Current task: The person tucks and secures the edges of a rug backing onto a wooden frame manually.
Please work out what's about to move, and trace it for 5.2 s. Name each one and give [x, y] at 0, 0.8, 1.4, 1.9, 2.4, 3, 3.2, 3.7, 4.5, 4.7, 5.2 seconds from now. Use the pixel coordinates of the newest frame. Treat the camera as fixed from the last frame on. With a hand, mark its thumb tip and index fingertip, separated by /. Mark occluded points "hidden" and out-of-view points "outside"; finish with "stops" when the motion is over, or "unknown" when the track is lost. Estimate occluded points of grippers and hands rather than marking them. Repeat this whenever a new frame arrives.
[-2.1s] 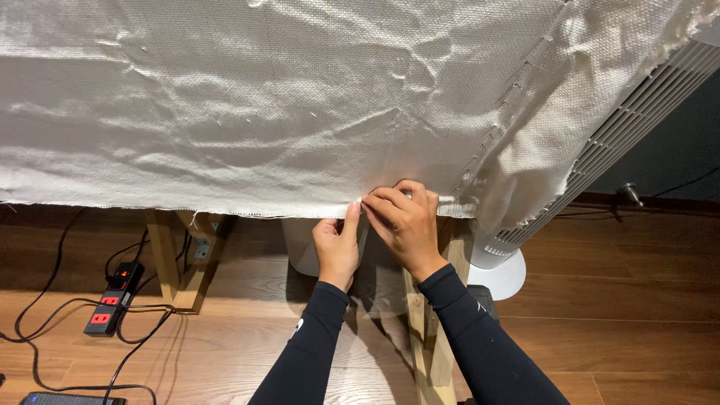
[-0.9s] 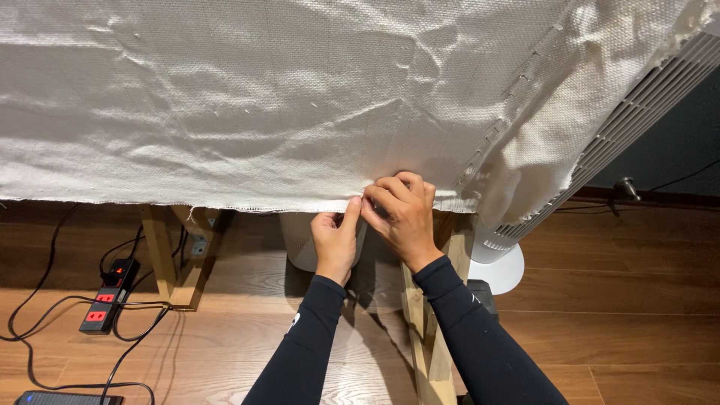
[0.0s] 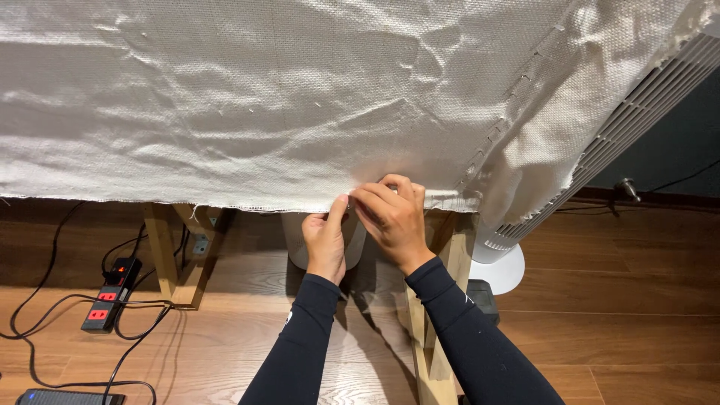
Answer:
left hand: [342, 198]/[346, 195] [345, 196]/[354, 198] [348, 197]/[355, 200] [349, 198]/[355, 201] [348, 195]/[355, 207] [348, 197]/[355, 200] [350, 197]/[356, 199] [352, 198]/[357, 198] [351, 197]/[355, 199] [350, 194]/[354, 198] [346, 192]/[348, 192]

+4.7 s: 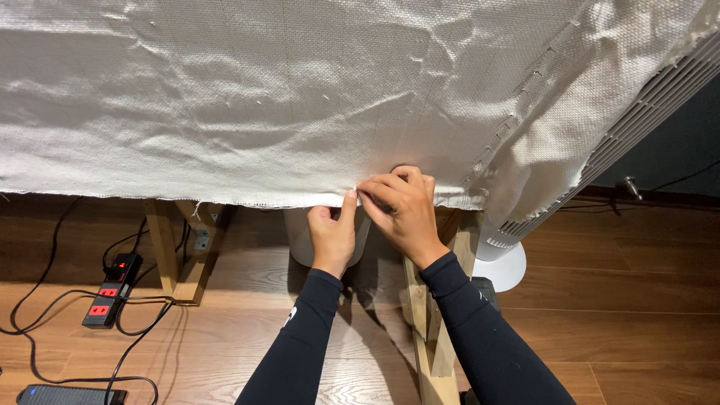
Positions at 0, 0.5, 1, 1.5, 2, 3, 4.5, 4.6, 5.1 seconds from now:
white woven rug backing cloth: [340, 101] [339, 100] [339, 100] [338, 102] [335, 101] [335, 97] [330, 99] [328, 98] [320, 96]
left hand: [353, 192]/[356, 196] [349, 190]/[350, 190] [335, 198]/[340, 201] [335, 194]/[343, 191] [335, 193]/[341, 190] [335, 189]/[342, 192] [309, 191]/[313, 190] [308, 189]/[314, 186] [305, 188]/[303, 180]
right hand: [362, 197]/[362, 188] [357, 190]/[360, 183] [343, 200]/[344, 188] [344, 199]/[346, 187] [344, 195]/[344, 186] [342, 187]/[344, 181] [322, 197]/[322, 184] [320, 198]/[320, 185] [314, 198]/[313, 182]

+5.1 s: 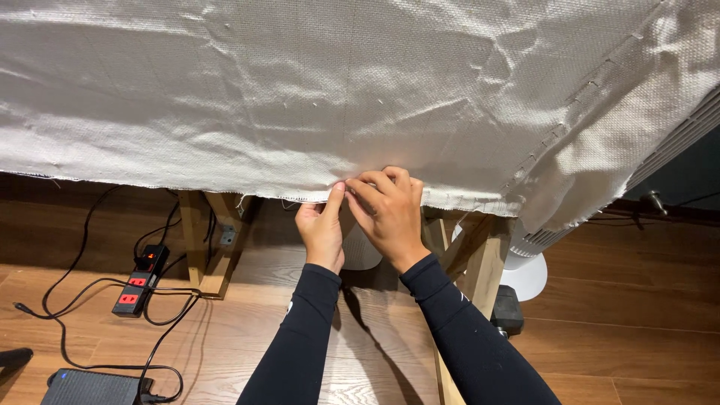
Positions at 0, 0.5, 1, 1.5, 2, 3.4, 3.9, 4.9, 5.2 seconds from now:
white woven rug backing cloth: [360, 98] [347, 99] [349, 100] [340, 97] [338, 99] [325, 95] [299, 91] [303, 88] [297, 94]
left hand: [338, 187]/[336, 179] [322, 185]/[329, 183] [322, 183]/[322, 180] [308, 190]/[316, 190] [308, 190]/[317, 191] [299, 192]/[301, 199] [297, 187]/[305, 188] [296, 188]/[304, 191] [286, 193]/[290, 195]
right hand: [349, 197]/[350, 181] [338, 198]/[335, 185] [335, 196]/[331, 183] [325, 194]/[327, 184] [320, 195]/[320, 185] [314, 191]/[317, 182] [309, 191]/[310, 181] [302, 194]/[301, 185] [301, 191]/[303, 182]

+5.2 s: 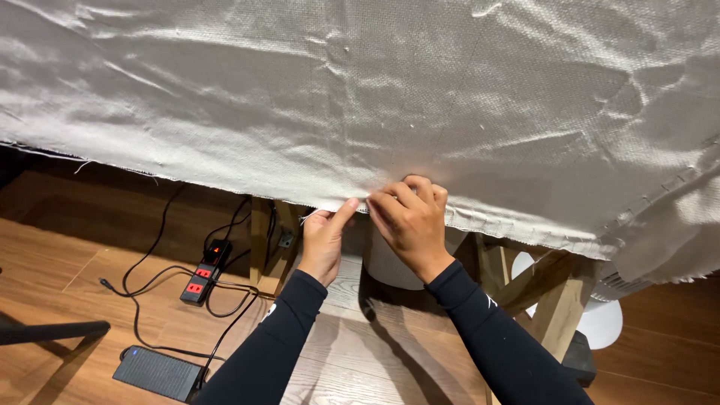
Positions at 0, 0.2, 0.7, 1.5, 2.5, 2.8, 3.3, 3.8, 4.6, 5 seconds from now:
white woven rug backing cloth: [376, 109] [371, 107] [361, 107] [344, 100] [339, 104] [339, 103] stops
left hand: [352, 204]/[355, 206] [339, 200]/[343, 202] [342, 203]/[346, 205] [341, 201]/[350, 202] [346, 194]/[349, 202] [347, 195]/[348, 192] [348, 194]/[350, 193] [350, 204]/[346, 200] [353, 198]/[355, 195] [344, 199]/[343, 200]
right hand: [370, 205]/[373, 196] [360, 206]/[363, 195] [357, 207]/[357, 197] [350, 205]/[353, 196] [351, 196]/[361, 190] [352, 194]/[362, 188] [355, 195]/[358, 188] [359, 196]/[359, 186] [358, 192]/[362, 184] [350, 201]/[349, 189]

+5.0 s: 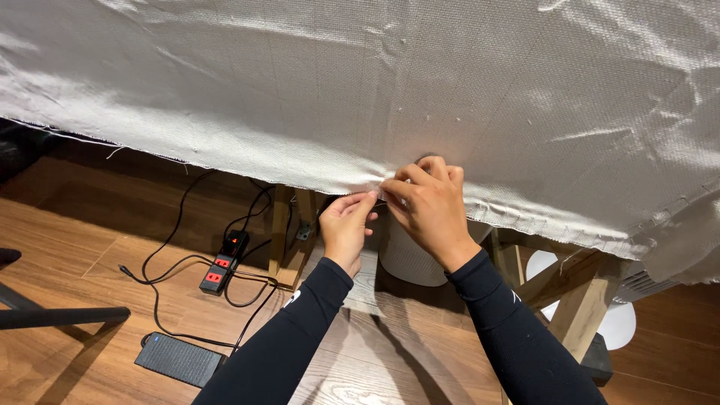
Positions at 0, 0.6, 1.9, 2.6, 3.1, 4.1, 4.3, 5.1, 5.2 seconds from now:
left hand: [373, 196]/[370, 196] [360, 187]/[362, 191] [353, 184]/[361, 190] [353, 183]/[361, 190] [353, 182]/[358, 188] [343, 187]/[347, 187] [341, 186]/[343, 196] [340, 182]/[346, 184] [340, 179]/[346, 188]
right hand: [384, 197]/[384, 185] [368, 194]/[372, 182] [368, 191]/[368, 178] [363, 190]/[367, 180] [363, 191]/[365, 183] [357, 189]/[364, 185] stops

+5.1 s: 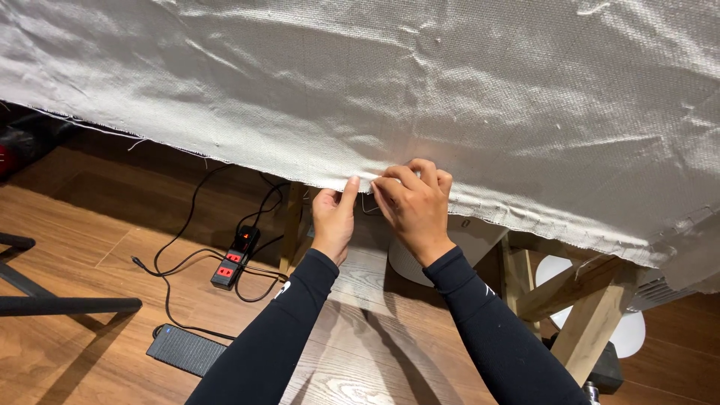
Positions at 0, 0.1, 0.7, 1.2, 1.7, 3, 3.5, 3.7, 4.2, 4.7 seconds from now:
white woven rug backing cloth: [385, 99] [385, 98] [382, 98] [380, 98] [381, 98] [376, 94] [372, 91] [367, 88] stops
left hand: [354, 179]/[360, 182] [354, 176]/[360, 185] [358, 175]/[358, 175] [344, 176]/[350, 189] [346, 178]/[355, 186] [328, 170]/[336, 168] [330, 168]/[328, 163] [325, 173]/[326, 165] [318, 175]/[325, 173] [316, 176]/[323, 176]
right hand: [372, 187]/[379, 184] [372, 186]/[380, 182] [367, 187]/[369, 176] [359, 182]/[363, 173] [359, 183]/[362, 174] [349, 181]/[354, 172] [340, 182]/[345, 170] [332, 181]/[335, 171] stops

